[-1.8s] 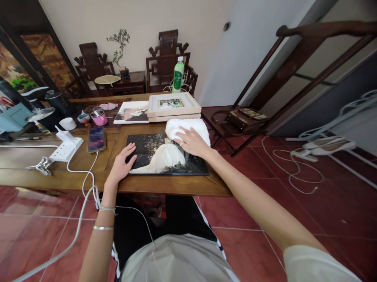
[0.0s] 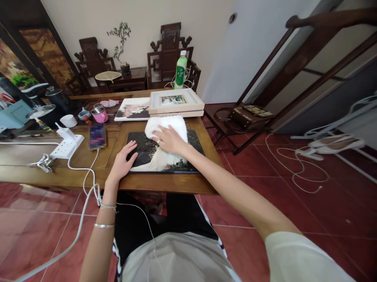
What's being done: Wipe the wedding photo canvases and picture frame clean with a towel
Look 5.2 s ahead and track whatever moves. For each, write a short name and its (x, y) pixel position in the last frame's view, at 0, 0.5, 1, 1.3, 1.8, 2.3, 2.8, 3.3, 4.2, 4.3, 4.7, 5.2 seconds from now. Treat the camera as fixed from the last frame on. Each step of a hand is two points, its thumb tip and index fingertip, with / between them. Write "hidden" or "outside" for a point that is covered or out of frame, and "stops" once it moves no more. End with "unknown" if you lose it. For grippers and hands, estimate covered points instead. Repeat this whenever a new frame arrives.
white towel: (167, 130) (172, 156) (168, 133) (160, 157) (178, 134) (159, 132) (200, 160) (193, 129) (188, 132) (189, 129) (199, 162) (185, 129)
left hand: (138, 153)/(140, 145) (138, 153)/(140, 145) (132, 149)/(133, 139) (128, 148)/(132, 139) (138, 153)/(139, 145) stops
right hand: (153, 138)/(151, 136) (168, 177)/(161, 177) (155, 142)/(152, 140) (158, 180)/(148, 181) (164, 142)/(161, 141) (147, 138)/(144, 139) (195, 180)/(191, 184) (184, 139)/(180, 139) (181, 147)/(179, 146) (181, 141)/(178, 142) (200, 187)/(194, 192) (175, 141)/(171, 141)

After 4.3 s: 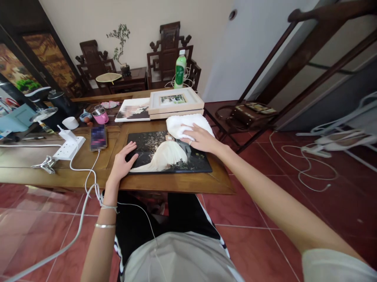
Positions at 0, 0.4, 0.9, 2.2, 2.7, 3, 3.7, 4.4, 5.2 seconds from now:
white towel: (189, 128) (199, 161) (184, 129) (170, 149) (167, 133) (162, 142) (172, 133) (177, 147) (181, 130)
right hand: (181, 141)/(178, 141) (200, 187)/(194, 192) (175, 141)/(171, 141) (158, 165)/(153, 164) (154, 145)/(151, 142) (151, 157)/(146, 155) (156, 141)/(153, 138) (167, 161)/(163, 161) (171, 135)/(168, 137)

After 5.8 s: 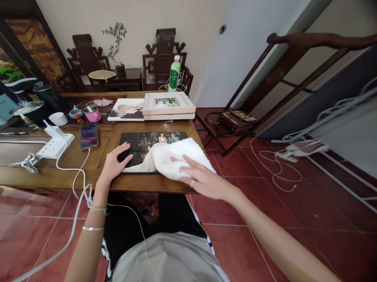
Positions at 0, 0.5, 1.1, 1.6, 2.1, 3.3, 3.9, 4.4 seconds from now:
white towel: (183, 158) (187, 136) (185, 141) (190, 156) (179, 139) (177, 136) (172, 135) (160, 158)
right hand: (179, 177)/(176, 181) (178, 144)/(174, 145) (179, 152)/(175, 155) (183, 173)/(180, 175) (169, 153)/(168, 154) (167, 147)/(164, 147) (163, 147)/(159, 147) (157, 181)/(146, 180)

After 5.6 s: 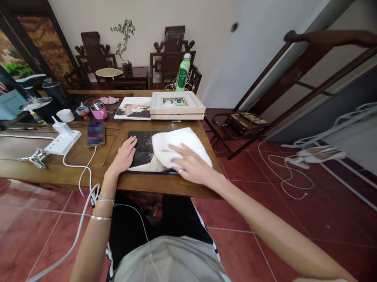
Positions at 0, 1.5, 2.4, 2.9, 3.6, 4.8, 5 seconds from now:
white towel: (180, 148) (142, 129) (196, 167) (191, 131) (196, 145) (185, 133) (185, 142)
right hand: (176, 166)/(169, 166) (129, 132)/(129, 132) (196, 188)/(193, 193) (186, 134)/(190, 141) (191, 155)/(194, 162) (175, 136)/(176, 142) (174, 148)/(173, 153)

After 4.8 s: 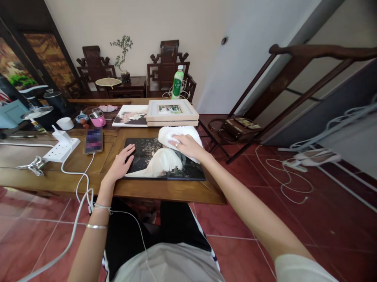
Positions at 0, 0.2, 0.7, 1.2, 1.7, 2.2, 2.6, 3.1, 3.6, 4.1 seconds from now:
white towel: (180, 139) (180, 148) (172, 150) (168, 163) (161, 141) (159, 172) (185, 151) (161, 172) (154, 143) (166, 139)
right hand: (170, 143)/(172, 148) (170, 154)/(169, 159) (162, 159)/(161, 163) (158, 178)/(151, 178) (149, 148)/(146, 148) (149, 193)/(142, 192) (168, 155)/(165, 155) (156, 193)/(150, 197) (142, 140)/(140, 138) (158, 137)/(156, 136)

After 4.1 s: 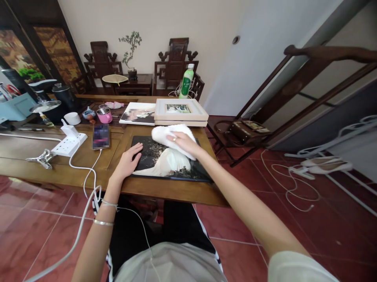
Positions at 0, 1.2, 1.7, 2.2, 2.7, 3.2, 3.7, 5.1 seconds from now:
white towel: (174, 138) (197, 145) (198, 163) (194, 143) (190, 155) (188, 154) (177, 144) (166, 151)
right hand: (167, 136)/(164, 134) (189, 147)/(189, 152) (196, 175)/(201, 183) (185, 148)/(188, 154) (184, 162)/(189, 170) (177, 161)/(181, 169) (168, 149)/(169, 156) (153, 161)/(149, 162)

